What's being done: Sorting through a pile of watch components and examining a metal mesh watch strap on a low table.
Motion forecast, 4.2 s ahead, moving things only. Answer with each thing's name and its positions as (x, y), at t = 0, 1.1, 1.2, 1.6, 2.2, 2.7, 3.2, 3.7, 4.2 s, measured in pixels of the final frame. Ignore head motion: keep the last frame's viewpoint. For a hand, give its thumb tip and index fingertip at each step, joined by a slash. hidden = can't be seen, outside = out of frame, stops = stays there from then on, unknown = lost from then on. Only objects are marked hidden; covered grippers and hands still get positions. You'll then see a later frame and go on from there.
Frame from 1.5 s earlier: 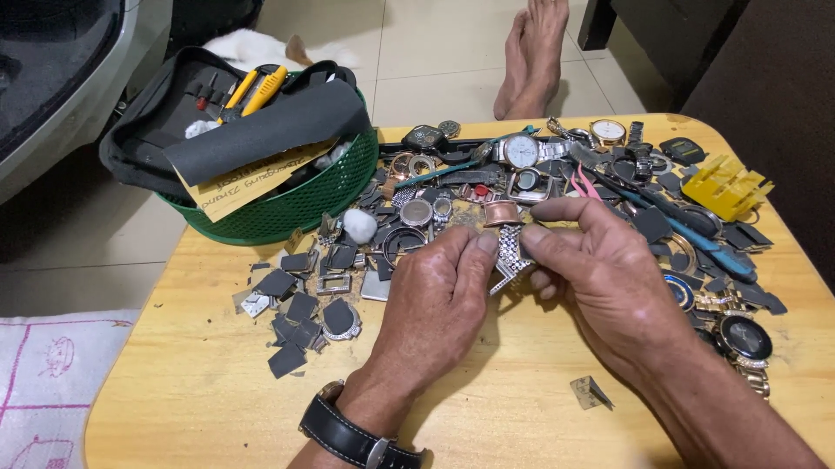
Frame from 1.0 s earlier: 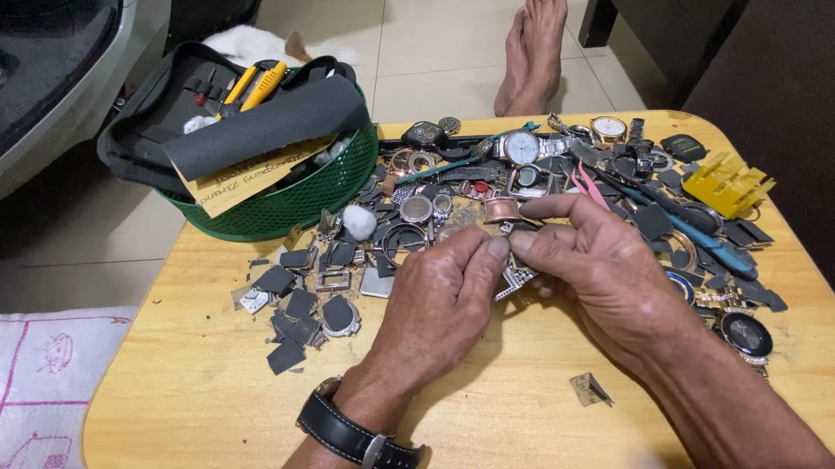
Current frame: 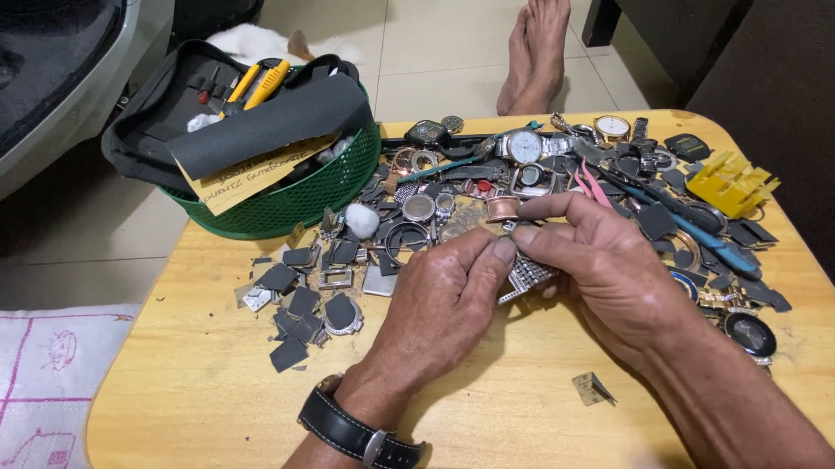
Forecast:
silver metal link watch strap: (521, 271) (512, 268) (517, 268) (505, 251) (503, 257) (515, 272) (514, 275) (507, 275) (512, 279)
small folded piece of dark sandpaper: (518, 240) hidden hidden (521, 259) (515, 254) (510, 242) (506, 243) stops
left hand: (505, 251)/(504, 288) (494, 245)/(489, 284) (497, 245)/(494, 285) (487, 238)/(483, 276) (496, 253)/(497, 274) (491, 258)/(490, 294) (490, 260)/(483, 297) (486, 256)/(487, 289) (489, 261)/(482, 298)
right hand: (528, 238)/(514, 215) (519, 239)/(506, 214) (517, 233)/(512, 221) (528, 253)/(515, 207) (527, 247)/(522, 208) (520, 238)/(517, 216) (520, 245)/(517, 215) (519, 260)/(511, 243) (512, 246)/(512, 236)

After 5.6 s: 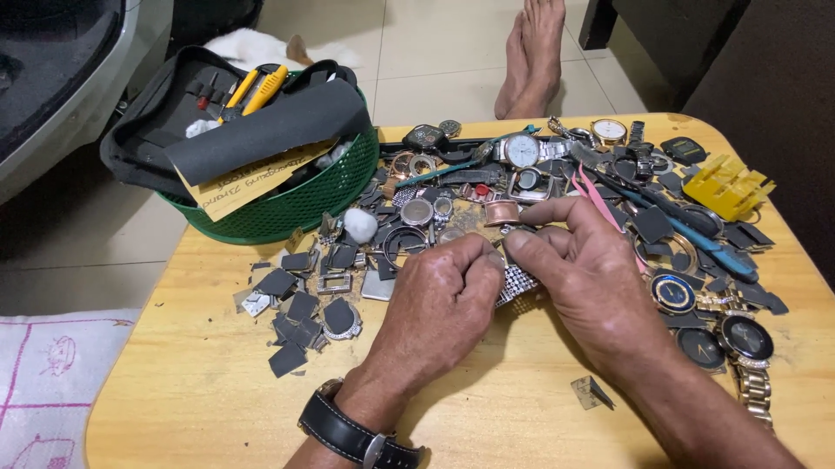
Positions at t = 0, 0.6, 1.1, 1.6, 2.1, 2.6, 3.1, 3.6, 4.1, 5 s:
silver metal link watch strap: (515, 279) (502, 261) (498, 257) (501, 257) (504, 263) (512, 279) (514, 279) (511, 279) (509, 270) (503, 277)
small folded piece of dark sandpaper: (506, 246) (516, 266) (516, 252) (518, 249) (515, 242) (506, 247) (506, 248) (509, 245) (513, 245) hidden
left hand: (489, 262)/(483, 300) (482, 251)/(487, 282) (479, 249)/(486, 273) (478, 247)/(488, 274) (480, 251)/(487, 282) (488, 261)/(496, 293) (488, 259)/(496, 292) (488, 255)/(493, 288) (487, 252)/(495, 286) (485, 254)/(492, 280)
right hand: (516, 245)/(519, 217) (522, 261)/(517, 216) (521, 259)/(517, 221) (530, 248)/(529, 217) (523, 247)/(523, 215) (521, 250)/(518, 214) (520, 251)/(511, 218) (521, 252)/(516, 216) (523, 243)/(521, 217) (516, 255)/(514, 221)

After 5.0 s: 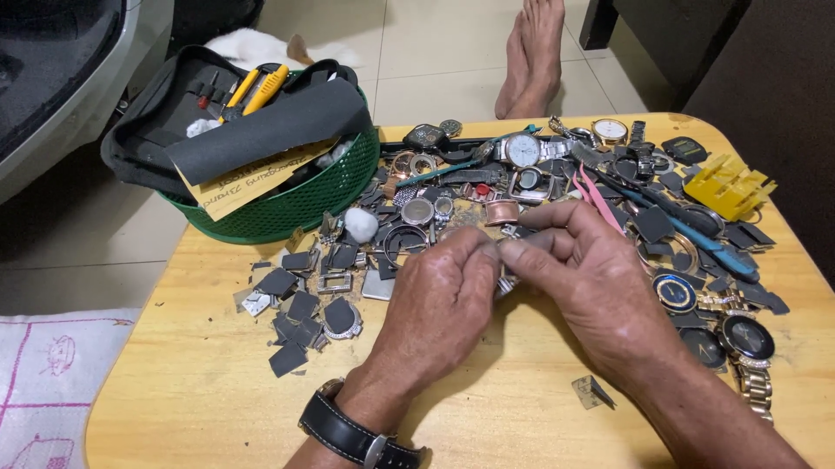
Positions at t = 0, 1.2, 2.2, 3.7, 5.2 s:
silver metal link watch strap: (506, 276) (515, 275) (514, 278) (507, 261) (522, 282)
left hand: (488, 254)/(495, 279) (490, 258)/(491, 293) (490, 255)/(495, 287) (484, 249)/(489, 279) (499, 263)/(497, 298)

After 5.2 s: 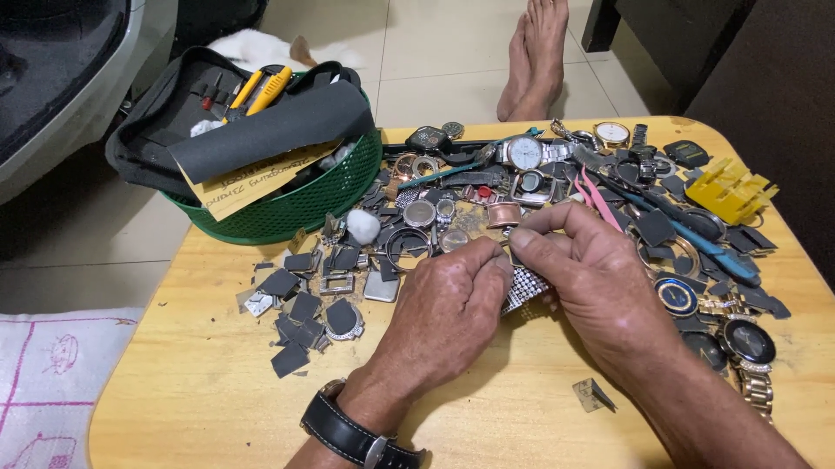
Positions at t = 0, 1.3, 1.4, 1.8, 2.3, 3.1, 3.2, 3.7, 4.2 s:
silver metal link watch strap: (523, 284) (513, 285) (523, 286) (513, 284) (505, 271) (514, 280) (518, 285) (516, 289) (504, 265)
left hand: (500, 265)/(498, 300) (490, 260)/(495, 295) (500, 266)/(507, 295) (493, 259)/(494, 294) (485, 255)/(488, 285) (491, 257)/(492, 293) (496, 262)/(496, 296) (496, 263)/(501, 297) (487, 253)/(492, 280)

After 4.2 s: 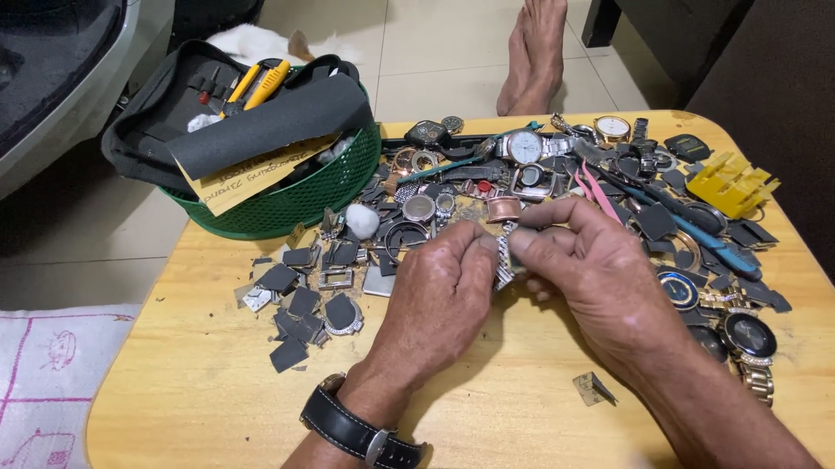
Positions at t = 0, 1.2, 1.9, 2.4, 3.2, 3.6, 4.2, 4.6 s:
silver metal link watch strap: (504, 259) (511, 277) (505, 267) (508, 260) (514, 261) (497, 252) (497, 265) (500, 259)
left hand: (487, 247)/(492, 274) (489, 256)/(494, 285) (484, 246)/(489, 273) (487, 239)/(492, 272) (493, 244)/(493, 275) (483, 239)/(496, 254) (487, 240)/(498, 256) (489, 246)/(502, 256)
right hand: (527, 247)/(524, 221) (522, 251)/(511, 223) (518, 246)/(502, 224) (525, 239)/(521, 215) (529, 233)/(520, 220) (528, 241)/(517, 226) (519, 246)/(520, 245) (523, 243)/(522, 237)

